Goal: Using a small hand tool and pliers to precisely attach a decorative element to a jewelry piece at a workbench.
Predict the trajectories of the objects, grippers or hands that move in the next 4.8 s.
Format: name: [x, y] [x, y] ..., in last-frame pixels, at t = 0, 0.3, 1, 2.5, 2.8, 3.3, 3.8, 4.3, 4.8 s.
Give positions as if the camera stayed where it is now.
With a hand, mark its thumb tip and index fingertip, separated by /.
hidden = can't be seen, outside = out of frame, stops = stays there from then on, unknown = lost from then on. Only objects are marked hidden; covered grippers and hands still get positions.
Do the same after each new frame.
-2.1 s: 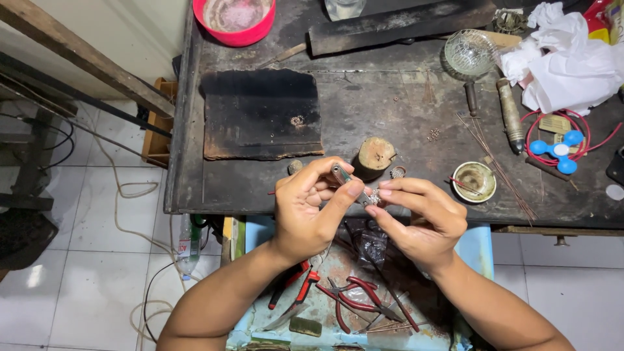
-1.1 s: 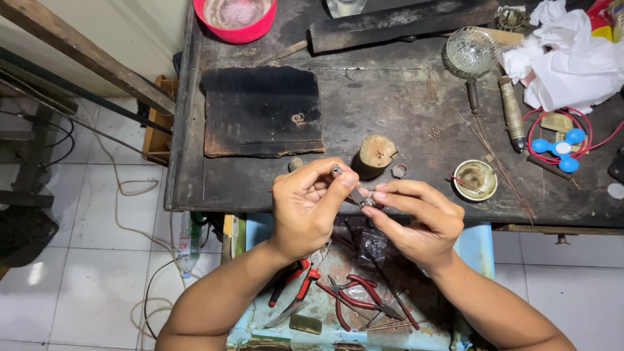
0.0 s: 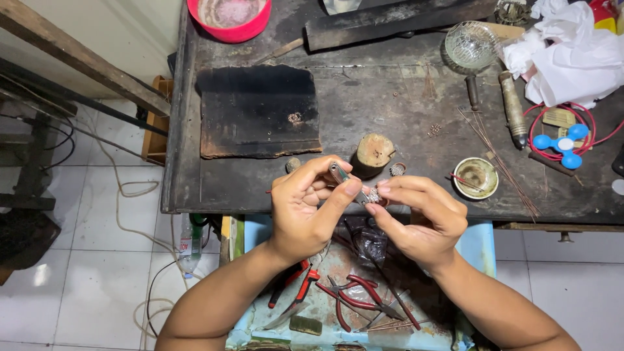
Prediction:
left hand: [355, 182]/[350, 169] [354, 182]/[350, 169] [353, 177]/[351, 169] [348, 175]/[349, 171] [352, 184]/[351, 175] [361, 195]/[353, 177] [360, 193]/[352, 173] [350, 183]/[349, 180] [358, 190]/[353, 176]
right hand: [369, 200]/[381, 191] [370, 201]/[382, 192] [371, 200]/[382, 192] [371, 210]/[386, 203] [374, 214]/[388, 207] [373, 211]/[388, 204] [373, 209]/[384, 200] [368, 210]/[380, 203] [374, 211]/[385, 202]

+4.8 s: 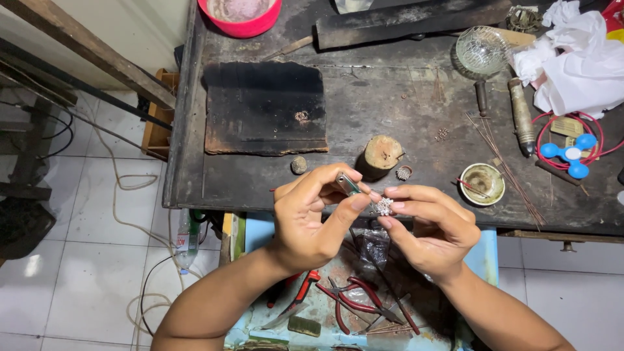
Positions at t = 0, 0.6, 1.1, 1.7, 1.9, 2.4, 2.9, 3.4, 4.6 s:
left hand: [368, 193]/[363, 179] [371, 196]/[364, 178] [361, 184]/[360, 183] [367, 191]/[362, 177] [368, 193]/[361, 177] [367, 192]/[362, 180] [362, 188]/[359, 180] [370, 196]/[364, 182] [373, 205]/[368, 184]

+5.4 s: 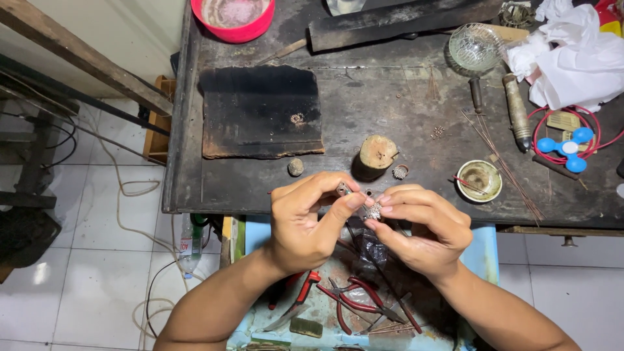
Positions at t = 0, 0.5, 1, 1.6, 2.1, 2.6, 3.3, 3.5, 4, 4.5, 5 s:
left hand: [360, 191]/[357, 192] [358, 194]/[355, 179] [367, 204]/[358, 182] [366, 200]/[358, 180] [366, 196]/[359, 180] [357, 184]/[356, 179] [366, 195]/[359, 180] [367, 196]/[359, 181] [360, 186]/[357, 185] [367, 199]/[359, 185] [369, 199]/[361, 183]
right hand: [369, 219]/[383, 212] [373, 220]/[391, 209] [377, 217]/[393, 201] [377, 214]/[392, 203] [377, 212]/[389, 203] [376, 215]/[393, 201] [378, 213]/[393, 202] [377, 213]/[392, 202] [375, 215]/[388, 207] [380, 213]/[396, 204] [380, 212]/[394, 207]

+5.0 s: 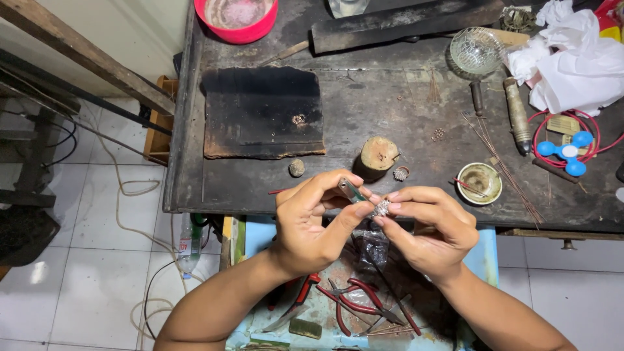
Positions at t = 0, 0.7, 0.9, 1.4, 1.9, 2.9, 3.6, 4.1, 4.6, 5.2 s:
left hand: [369, 200]/[362, 185] [360, 191]/[355, 186] [363, 196]/[358, 184] [367, 200]/[359, 184] [358, 192]/[355, 189] [368, 202]/[360, 186] [368, 203]/[362, 187] [362, 196]/[359, 191] [361, 196]/[359, 186] [369, 204]/[361, 186]

